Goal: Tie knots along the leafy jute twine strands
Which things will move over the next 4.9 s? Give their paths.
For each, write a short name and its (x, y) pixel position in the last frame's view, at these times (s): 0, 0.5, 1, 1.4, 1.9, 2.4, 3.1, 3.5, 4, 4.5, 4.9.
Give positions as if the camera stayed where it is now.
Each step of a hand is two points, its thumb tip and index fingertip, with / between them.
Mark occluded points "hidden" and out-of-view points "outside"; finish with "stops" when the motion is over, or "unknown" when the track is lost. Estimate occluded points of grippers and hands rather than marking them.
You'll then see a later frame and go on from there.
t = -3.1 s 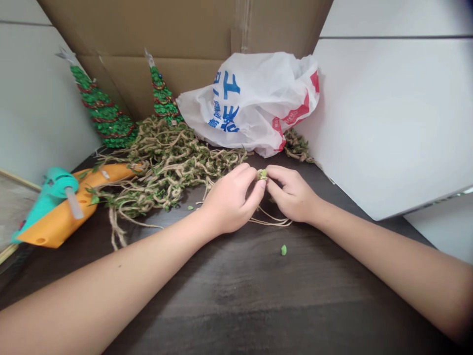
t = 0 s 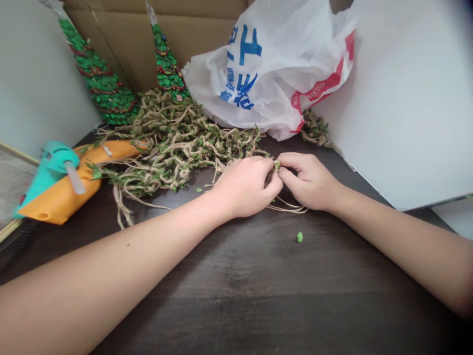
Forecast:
leafy jute twine strand: (277, 166) (277, 166) (276, 172) (284, 163) (274, 160) (279, 158) (277, 160) (283, 164) (290, 166) (285, 159) (281, 157)
left hand: (277, 175)/(268, 184) (277, 174)/(268, 182) (278, 176)/(267, 185) (277, 175)/(268, 181) (275, 166)/(273, 169) (276, 164)/(273, 163) (277, 164)/(268, 176) (288, 171)/(276, 179) (292, 181)/(284, 186) (283, 167)/(273, 178) (277, 167)/(267, 179)
right hand: (278, 172)/(290, 180) (279, 171)/(291, 181) (277, 164)/(293, 176) (294, 146)/(299, 164) (280, 159)/(277, 166) (290, 155)/(283, 156) (278, 160)/(287, 173) (284, 151)/(288, 169) (286, 148)/(292, 170) (283, 160)/(284, 172) (278, 165)/(285, 177)

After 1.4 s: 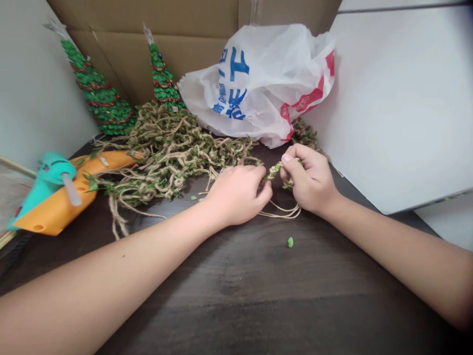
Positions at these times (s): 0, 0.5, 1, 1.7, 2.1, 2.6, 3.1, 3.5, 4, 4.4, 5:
leafy jute twine strand: (274, 172) (265, 169) (270, 167) (268, 168) (273, 173) (280, 175) (275, 168) (271, 166) (274, 169) (269, 167) (266, 165)
left hand: (269, 183)/(260, 188) (266, 175)/(264, 177) (266, 173)/(265, 171) (268, 173)/(261, 184) (277, 179)/(267, 186) (282, 189)/(275, 193) (273, 175)/(264, 186) (268, 175)/(259, 186) (265, 176)/(258, 188) (262, 172)/(255, 182) (259, 162)/(255, 174)
right hand: (282, 156)/(288, 172) (270, 168)/(268, 174) (279, 163)/(273, 165) (269, 168)/(277, 181) (273, 160)/(279, 177) (275, 158)/(282, 177) (273, 168)/(274, 180) (268, 174)/(275, 185) (266, 174)/(285, 186) (270, 166)/(294, 184) (276, 163)/(274, 165)

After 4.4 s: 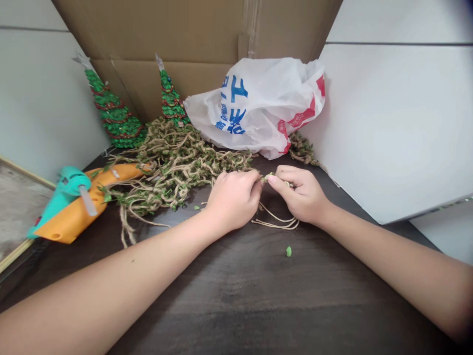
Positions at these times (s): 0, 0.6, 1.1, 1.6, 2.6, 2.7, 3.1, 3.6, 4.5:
left hand: (262, 183)/(255, 193) (259, 174)/(255, 185) (268, 181)/(260, 193) (272, 182)/(275, 186) (263, 174)/(261, 185) (265, 177)/(258, 190) (267, 181)/(259, 195) (262, 180)/(254, 194) (265, 180)/(259, 191)
right hand: (268, 178)/(292, 195) (275, 175)/(273, 177) (278, 168)/(273, 170) (268, 179)/(256, 178) (264, 181)/(263, 175) (265, 181)/(261, 180) (268, 180)/(261, 182) (278, 170)/(273, 171) (265, 180)/(259, 174)

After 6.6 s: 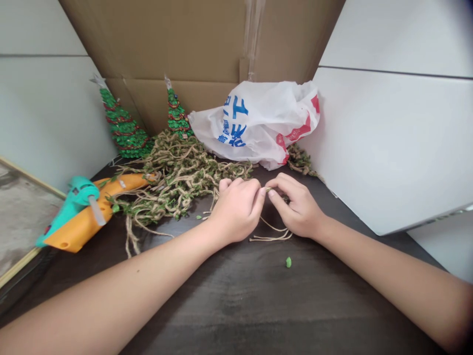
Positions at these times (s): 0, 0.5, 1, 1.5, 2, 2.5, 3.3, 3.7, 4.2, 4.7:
left hand: (265, 190)/(256, 203) (266, 191)/(261, 202) (259, 184)/(255, 197) (267, 194)/(263, 204) (266, 195)/(261, 204) (265, 195)/(257, 205) (265, 194)/(263, 181) (256, 188)/(261, 181) (257, 186)/(257, 186) (253, 187)/(260, 183)
right hand: (269, 191)/(266, 196) (270, 185)/(270, 190) (273, 184)/(269, 180) (268, 189)/(261, 190) (269, 192)/(261, 199) (271, 198)/(264, 198) (269, 193)/(260, 189) (268, 188)/(263, 181) (263, 191)/(262, 185) (264, 192)/(260, 188)

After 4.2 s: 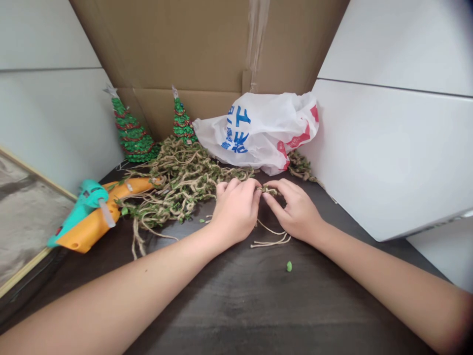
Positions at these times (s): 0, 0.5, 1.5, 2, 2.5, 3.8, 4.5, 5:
leafy jute twine strand: (268, 190) (266, 191) (274, 198) (270, 188) (271, 188) (266, 184) (262, 187) (264, 188)
left hand: (259, 191)/(259, 191) (255, 191)/(262, 188) (278, 208)/(270, 215) (273, 197)/(271, 202) (269, 195)/(264, 202) (268, 193)/(267, 197) (259, 189)/(256, 197) (261, 191)/(256, 203)
right hand: (265, 196)/(263, 190) (266, 197)/(261, 193) (271, 195)/(262, 193) (266, 201)/(262, 204) (266, 200)/(265, 204) (265, 199)/(261, 203) stops

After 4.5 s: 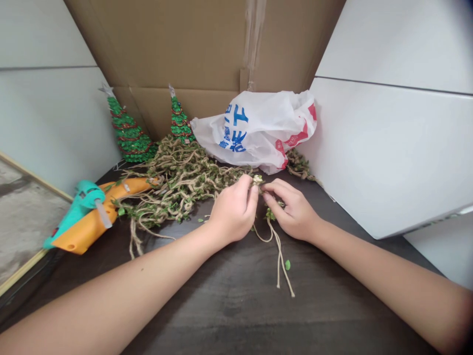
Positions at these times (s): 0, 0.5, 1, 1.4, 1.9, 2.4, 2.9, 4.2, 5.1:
leafy jute twine strand: (260, 186) (262, 187) (269, 191) (262, 192) (262, 189) (265, 194) (272, 190) (262, 191) (266, 186)
left hand: (257, 188)/(255, 196) (259, 190)/(254, 203) (260, 195)/(254, 206) (257, 196)/(262, 175) (255, 189)/(258, 190) (271, 200)/(263, 216) (272, 199)/(269, 211) (262, 191)/(258, 200) (263, 193)/(263, 195)
right hand: (265, 197)/(260, 197) (267, 196)/(260, 200) (280, 189)/(275, 198) (269, 192)/(263, 194) (267, 193)/(263, 189) (269, 190)/(265, 196) (265, 195)/(263, 200) (270, 204)/(270, 213) (266, 195)/(267, 204)

